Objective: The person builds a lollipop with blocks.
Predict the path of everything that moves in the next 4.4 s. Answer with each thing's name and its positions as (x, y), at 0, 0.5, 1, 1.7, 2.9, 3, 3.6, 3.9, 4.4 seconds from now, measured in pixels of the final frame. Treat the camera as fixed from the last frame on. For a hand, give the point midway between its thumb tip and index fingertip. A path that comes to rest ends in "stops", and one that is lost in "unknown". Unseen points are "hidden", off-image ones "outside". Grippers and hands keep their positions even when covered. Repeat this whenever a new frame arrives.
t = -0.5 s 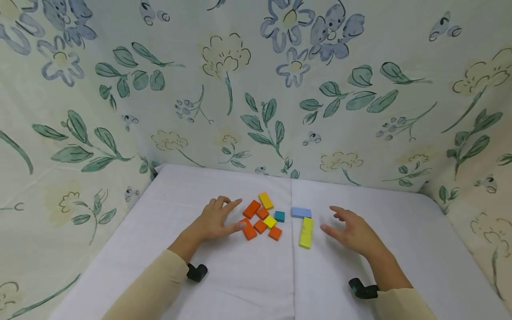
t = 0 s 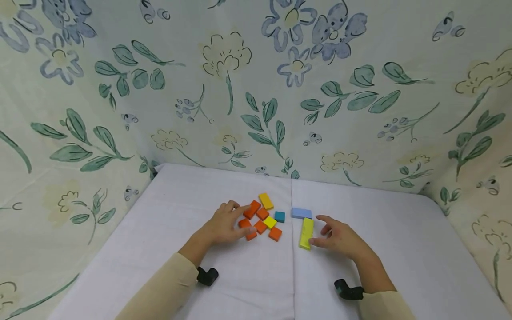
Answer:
long yellow block: (306, 234) (307, 232) (307, 233) (306, 232) (306, 232) (306, 232) (305, 234) (304, 236) (284, 255)
left hand: (257, 219) (269, 222) (281, 218) stops
right hand: (317, 231) (311, 234) (311, 234) (311, 234) (311, 233) (311, 234) (309, 236) (308, 240) (288, 258)

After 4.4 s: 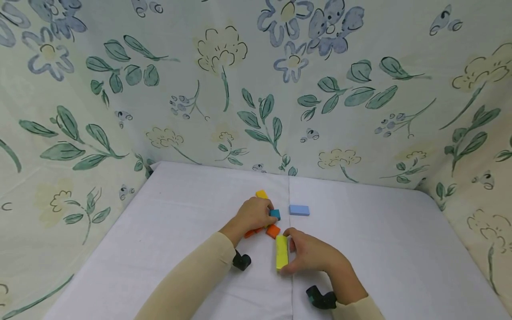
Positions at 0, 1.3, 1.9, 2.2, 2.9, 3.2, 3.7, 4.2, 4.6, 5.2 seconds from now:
long yellow block: (282, 252) (272, 259) stops
teal square block: (275, 214) (267, 230) (271, 237) stops
left hand: (278, 217) (271, 233) (275, 240) (278, 236) (278, 235) (278, 235) (275, 242) (279, 248) stops
right hand: (286, 256) (278, 261) stops

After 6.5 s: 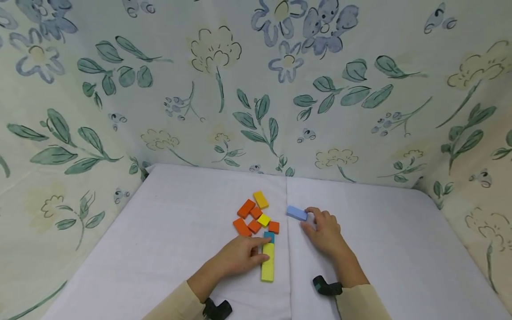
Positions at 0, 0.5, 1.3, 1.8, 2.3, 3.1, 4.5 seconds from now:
light blue rectangular block: (297, 213) (295, 217) (285, 230) (279, 230) (272, 229) stops
orange square block: (274, 228) (274, 228) (269, 228) (263, 228) (257, 228) stops
orange square block: (254, 227) (254, 227) (254, 227) (251, 225) (245, 224) stops
right hand: (309, 218) (307, 221) (296, 234) (290, 235) (284, 233) stops

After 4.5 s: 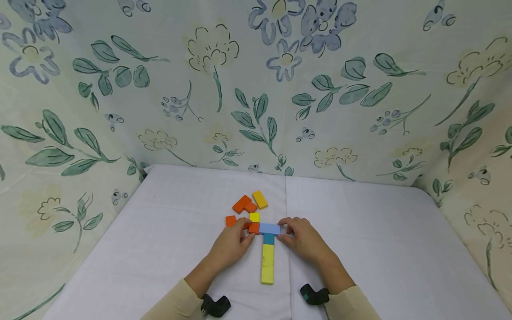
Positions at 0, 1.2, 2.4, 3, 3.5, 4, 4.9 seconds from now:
orange square block: (254, 228) (253, 233) (265, 217) stops
left hand: (257, 232) (256, 236) (269, 217) (269, 218) (268, 217) (262, 213) (245, 225)

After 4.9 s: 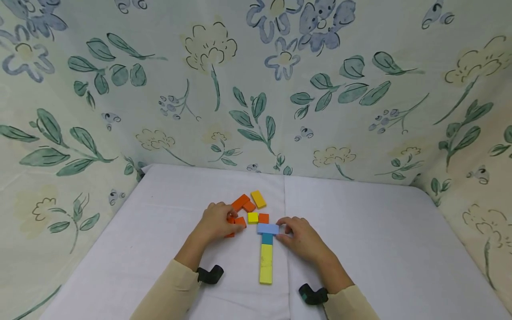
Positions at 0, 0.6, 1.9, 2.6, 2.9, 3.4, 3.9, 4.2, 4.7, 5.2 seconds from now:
orange square block: (240, 222) (241, 223) (275, 216) stops
orange rectangular block: (230, 231) (230, 231) (230, 231) (230, 231) (230, 231) (230, 231) (230, 231) (230, 231) (232, 224) (250, 233)
left hand: (244, 224) (244, 226) (278, 218) (275, 218) (275, 218) (270, 213) (248, 214) (241, 218) (233, 231) (250, 239)

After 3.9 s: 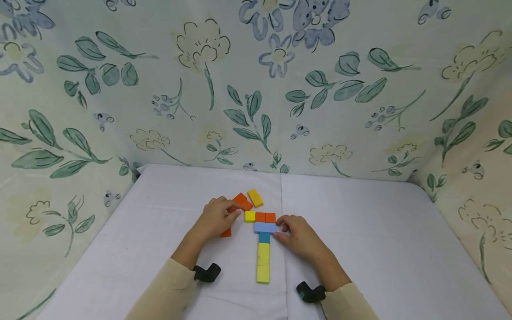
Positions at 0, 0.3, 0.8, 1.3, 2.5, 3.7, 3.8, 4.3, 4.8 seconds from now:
orange rectangular block: (226, 232) (226, 232) (223, 229) (241, 238) (247, 223) (250, 215) stops
yellow square block: (250, 216) (250, 216) (250, 216) (250, 216) (251, 205) (252, 200) stops
orange square block: (246, 205) (246, 205) (246, 205) (246, 205) (245, 197) (245, 192) stops
left hand: (244, 213) (238, 217) (229, 230) (247, 238) (253, 224) (253, 216) stops

